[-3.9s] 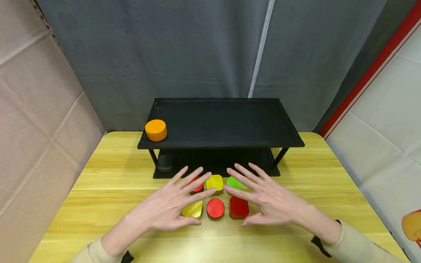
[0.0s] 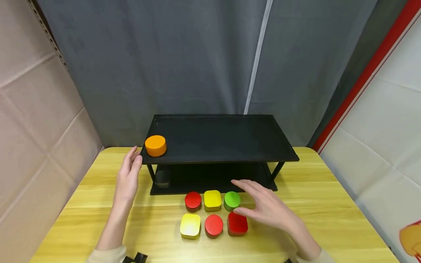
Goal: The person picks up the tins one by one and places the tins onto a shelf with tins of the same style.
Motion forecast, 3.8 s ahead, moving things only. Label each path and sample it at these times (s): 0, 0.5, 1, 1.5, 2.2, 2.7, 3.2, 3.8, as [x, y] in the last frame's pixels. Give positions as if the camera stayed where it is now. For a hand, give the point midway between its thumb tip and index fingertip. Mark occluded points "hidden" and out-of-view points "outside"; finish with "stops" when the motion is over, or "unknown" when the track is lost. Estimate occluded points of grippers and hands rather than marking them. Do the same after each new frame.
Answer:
green round tin: [232, 201] [232, 201] [232, 201] [232, 201] [236, 201] [239, 200] [238, 196] [235, 191]
left hand: [135, 150] [138, 152] [138, 153] [138, 154] [138, 154] [139, 155] [140, 156] [142, 155]

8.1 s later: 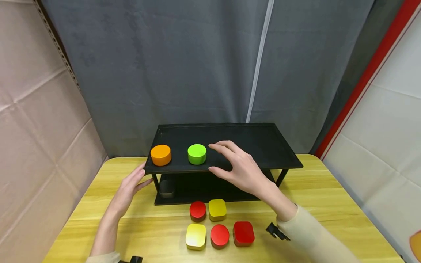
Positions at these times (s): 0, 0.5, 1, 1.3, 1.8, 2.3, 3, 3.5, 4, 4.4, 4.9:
red round tin: [220, 236] [220, 236] [220, 236] [220, 236] [220, 236] [220, 236] [220, 236] [220, 236] [220, 239] [220, 238] [224, 228]

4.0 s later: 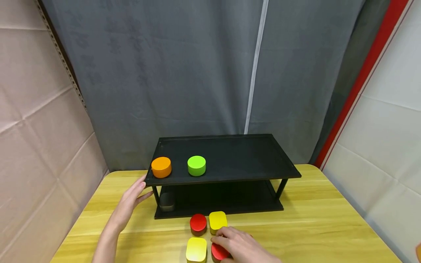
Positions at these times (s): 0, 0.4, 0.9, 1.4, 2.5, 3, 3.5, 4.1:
red round tin: [221, 251] [221, 250] [224, 239] [230, 220] [237, 192] [236, 180] [235, 172] [232, 165]
right hand: [212, 256] [213, 255] [217, 244] [225, 224] [231, 194] [231, 182] [230, 172] [228, 165]

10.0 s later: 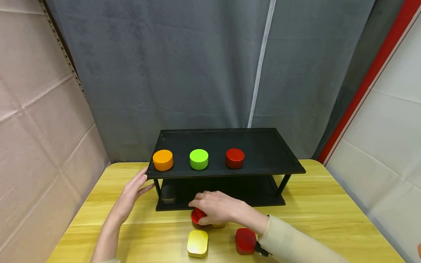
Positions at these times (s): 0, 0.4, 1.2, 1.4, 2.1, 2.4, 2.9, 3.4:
red round tin: [199, 217] [199, 217] [198, 217] [197, 217] [199, 213] [203, 210] [213, 201] [229, 193]
right hand: [193, 218] [194, 222] [193, 221] [193, 220] [193, 216] [199, 212] [208, 203] [222, 196]

